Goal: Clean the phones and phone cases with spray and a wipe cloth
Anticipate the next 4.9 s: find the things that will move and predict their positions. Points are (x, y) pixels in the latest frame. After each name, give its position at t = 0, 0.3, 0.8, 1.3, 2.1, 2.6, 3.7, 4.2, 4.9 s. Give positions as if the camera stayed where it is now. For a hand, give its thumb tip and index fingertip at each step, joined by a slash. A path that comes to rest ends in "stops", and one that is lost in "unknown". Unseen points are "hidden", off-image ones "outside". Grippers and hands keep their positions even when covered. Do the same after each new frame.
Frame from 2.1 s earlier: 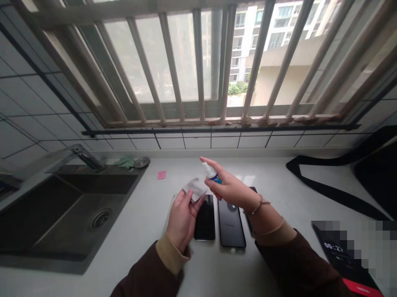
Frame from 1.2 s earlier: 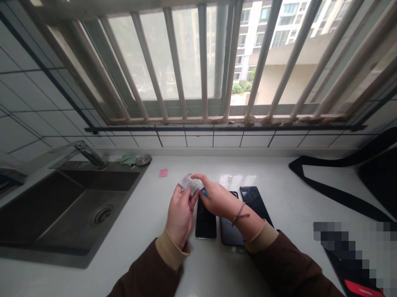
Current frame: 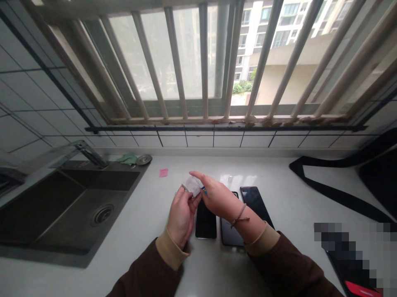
small white spray bottle with blue label: (203, 191) (204, 193) hidden hidden (217, 169) (217, 174) stops
gray wipe cloth: (193, 185) (196, 189) (196, 190) (197, 191) (200, 196) (201, 196) (196, 189) (205, 174) (211, 174)
left hand: (195, 190)/(195, 184) (201, 191)/(202, 185) (201, 190)/(201, 185) (202, 191)/(203, 187) (191, 185)/(199, 188) (188, 184)/(200, 188) (190, 184)/(194, 182) (170, 180)/(190, 186) (168, 204)/(169, 209)
right hand: (203, 192)/(191, 174) (204, 195)/(191, 179) (205, 194)/(192, 178) (206, 194)/(190, 177) (213, 169)/(214, 169) (212, 175)/(212, 172) (198, 188)/(197, 186) (209, 169)/(208, 182) (213, 166)/(206, 175)

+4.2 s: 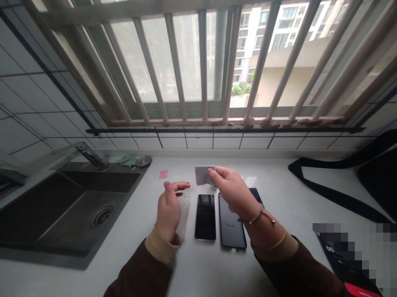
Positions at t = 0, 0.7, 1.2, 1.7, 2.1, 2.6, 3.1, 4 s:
gray wipe cloth: (204, 176) (209, 175) (210, 173) (211, 173) (207, 175) (199, 177) (193, 183) (193, 186)
clear phone case: (183, 214) (176, 218) (190, 195) (201, 194) (200, 195) (201, 201) stops
left hand: (169, 181)/(189, 187) (167, 206)/(169, 210) (188, 182)/(188, 180) (188, 184)/(193, 184) (187, 183)/(194, 174) (191, 183)/(199, 174) (188, 183)/(202, 178) (190, 184)/(200, 175)
right hand: (208, 170)/(207, 183) (212, 168)/(205, 176) (216, 167)/(210, 169) (216, 168)/(212, 167) (212, 169)/(207, 169) (203, 184)/(195, 177) (197, 191)/(188, 183) (194, 189)/(187, 181)

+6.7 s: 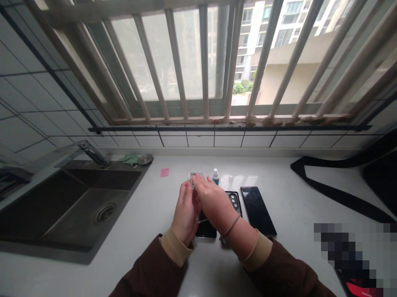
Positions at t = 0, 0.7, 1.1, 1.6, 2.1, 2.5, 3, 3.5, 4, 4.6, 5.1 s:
gray wipe cloth: (193, 183) (203, 193) (210, 200) (194, 178) (201, 203) (198, 205) (197, 193) (200, 172) (195, 207) (219, 166) (200, 173)
clear phone case: (197, 198) (186, 192) (194, 192) (197, 196) (190, 192) (192, 191) (192, 192) (203, 197) (192, 193) (206, 199) (203, 202)
left hand: (192, 183)/(196, 180) (175, 180)/(182, 178) (181, 178)/(189, 176) (192, 181)/(200, 175) (184, 180)/(184, 172) (183, 180)/(184, 172) (184, 181)/(186, 172) (189, 181)/(199, 174) (181, 179)/(196, 178) (194, 183)/(206, 183) (196, 184)/(207, 183)

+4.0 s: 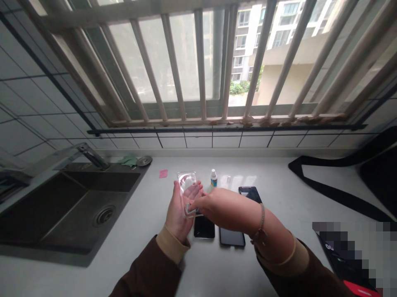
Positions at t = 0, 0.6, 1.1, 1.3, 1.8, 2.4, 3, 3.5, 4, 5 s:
gray wipe cloth: (192, 208) (215, 167) (196, 174) (203, 173) (197, 175) (191, 186) (197, 182) (191, 188) (192, 187) (200, 200)
clear phone case: (190, 194) (203, 199) (200, 203) (199, 198) (201, 205) (189, 200) (193, 202) (192, 214) (195, 213) (183, 201)
left hand: (179, 180)/(193, 179) (191, 184)/(203, 184) (193, 184)/(204, 184) (190, 183)/(201, 183) (196, 185)/(205, 184) (186, 181)/(198, 181) (195, 185)/(200, 185) (185, 184)/(188, 180) (183, 184)/(184, 178) (168, 186)/(168, 182)
right hand: (204, 209)/(194, 215) (220, 168)/(213, 165) (205, 182)/(196, 172) (211, 179)/(202, 172) (207, 184)/(194, 175) (200, 193)/(187, 189) (205, 187)/(193, 179) (200, 192)/(186, 187) (198, 187)/(187, 182) (205, 196)/(194, 200)

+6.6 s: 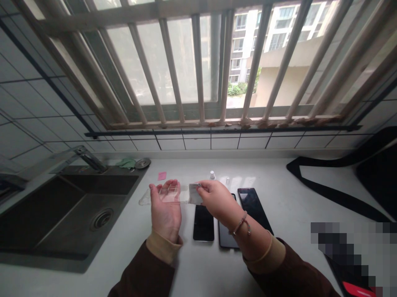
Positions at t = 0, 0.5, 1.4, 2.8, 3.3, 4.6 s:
gray wipe cloth: (195, 194) (194, 192) (185, 204) (201, 186) (199, 184) (192, 185)
clear phone case: (164, 195) (166, 196) (162, 196) (198, 214) (199, 221) (190, 219)
left hand: (150, 185)/(162, 187) (149, 186)/(163, 187) (168, 186)/(158, 189) (184, 188)/(196, 179) (192, 189)/(212, 191) (192, 185)/(209, 203)
right hand: (197, 188)/(190, 192) (196, 188)/(189, 190) (187, 200)/(183, 210) (207, 184)/(199, 188) (203, 186)/(195, 182) (201, 186)/(191, 183)

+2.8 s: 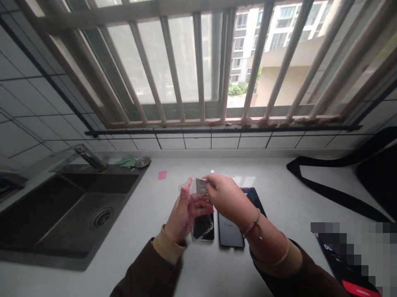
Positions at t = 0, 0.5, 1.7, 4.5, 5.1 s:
gray wipe cloth: (202, 186) (200, 183) (192, 184) (172, 211) (195, 191)
clear phone case: (198, 213) (200, 220) (190, 218) (172, 206) (186, 199)
left hand: (184, 187)/(196, 178) (193, 188)/(212, 190) (193, 184)/(209, 202) (171, 183)/(180, 186) (175, 183)/(176, 188)
right hand: (207, 183)/(199, 187) (204, 185)/(195, 181) (202, 185)/(191, 182) (178, 217)/(172, 219) (197, 186)/(190, 188)

